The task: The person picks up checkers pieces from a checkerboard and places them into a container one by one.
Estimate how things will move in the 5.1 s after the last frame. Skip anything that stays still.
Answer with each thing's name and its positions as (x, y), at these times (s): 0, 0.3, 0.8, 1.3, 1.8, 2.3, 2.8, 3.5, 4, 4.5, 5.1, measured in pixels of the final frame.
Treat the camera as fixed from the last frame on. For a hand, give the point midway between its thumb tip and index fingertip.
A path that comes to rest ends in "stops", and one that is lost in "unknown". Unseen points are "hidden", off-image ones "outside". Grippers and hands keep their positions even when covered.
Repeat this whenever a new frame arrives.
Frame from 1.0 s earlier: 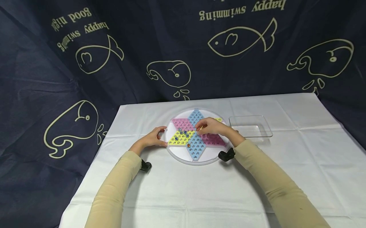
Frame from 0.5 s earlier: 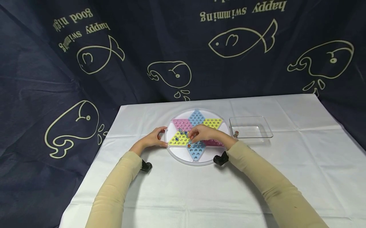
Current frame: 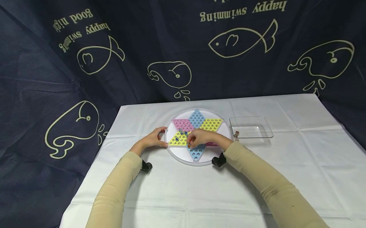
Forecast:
red glass marble: (189, 146) (189, 146) (189, 146) (191, 144) (196, 141) (205, 137) (218, 131) (238, 122) (247, 120) (253, 120) (258, 121)
right hand: (193, 147) (193, 148) (193, 149) (195, 146) (200, 141) (208, 135) (219, 130) (240, 124) (249, 121) (253, 120) (258, 122)

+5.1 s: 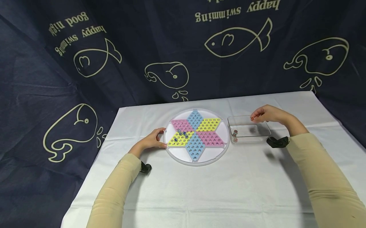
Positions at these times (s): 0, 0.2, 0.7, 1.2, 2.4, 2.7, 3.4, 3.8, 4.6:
red glass marble: (252, 119) (241, 138) stops
blue glass marble: (186, 137) (186, 137) (186, 137) (186, 137) (186, 137) (186, 137) (186, 136) (186, 136) (194, 133)
right hand: (255, 120) (256, 120) (248, 118) (227, 117) (192, 132) (190, 136) (189, 138) (190, 139) (197, 135)

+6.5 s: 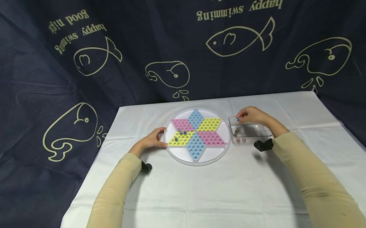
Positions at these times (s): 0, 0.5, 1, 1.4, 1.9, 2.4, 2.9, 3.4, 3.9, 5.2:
blue glass marble: (238, 120) (246, 121) (249, 123) (248, 122) (242, 135) stops
right hand: (241, 121) (248, 122) (251, 123) (252, 123) (252, 121) (238, 119) (216, 120) (202, 122) (192, 125) (188, 134)

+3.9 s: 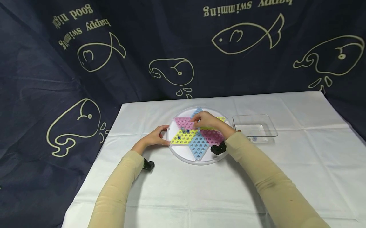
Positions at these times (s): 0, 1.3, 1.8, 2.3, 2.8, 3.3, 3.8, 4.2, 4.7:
blue glass marble: (188, 131) (188, 132) (188, 131) (192, 129) (203, 123) (215, 119) (224, 117) (232, 118) (243, 118)
right hand: (196, 124) (191, 133) (192, 133) (196, 131) (206, 125) (218, 121) (226, 119) (234, 118) (244, 118)

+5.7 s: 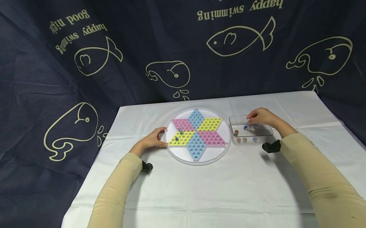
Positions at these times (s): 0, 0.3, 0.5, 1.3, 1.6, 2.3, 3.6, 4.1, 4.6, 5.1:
blue glass marble: (177, 139) (177, 139) (177, 139) (177, 139) (177, 139) (177, 139) (176, 138) (179, 137) (186, 133) (196, 128)
right hand: (251, 120) (251, 119) (249, 118) (214, 119) (202, 124) (184, 135) (179, 140) (182, 140) (189, 136) (199, 131)

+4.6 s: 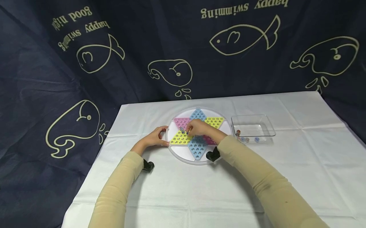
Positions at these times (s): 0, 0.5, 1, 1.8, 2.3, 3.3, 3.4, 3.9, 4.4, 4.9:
blue glass marble: (188, 132) (197, 128) (211, 123) (226, 120) (236, 118) (244, 135) (244, 135) (244, 135) hidden hidden
right hand: (191, 135) (200, 130) (213, 127) (230, 122) (239, 119) (252, 122) (251, 122) (235, 120) (213, 120) (199, 124)

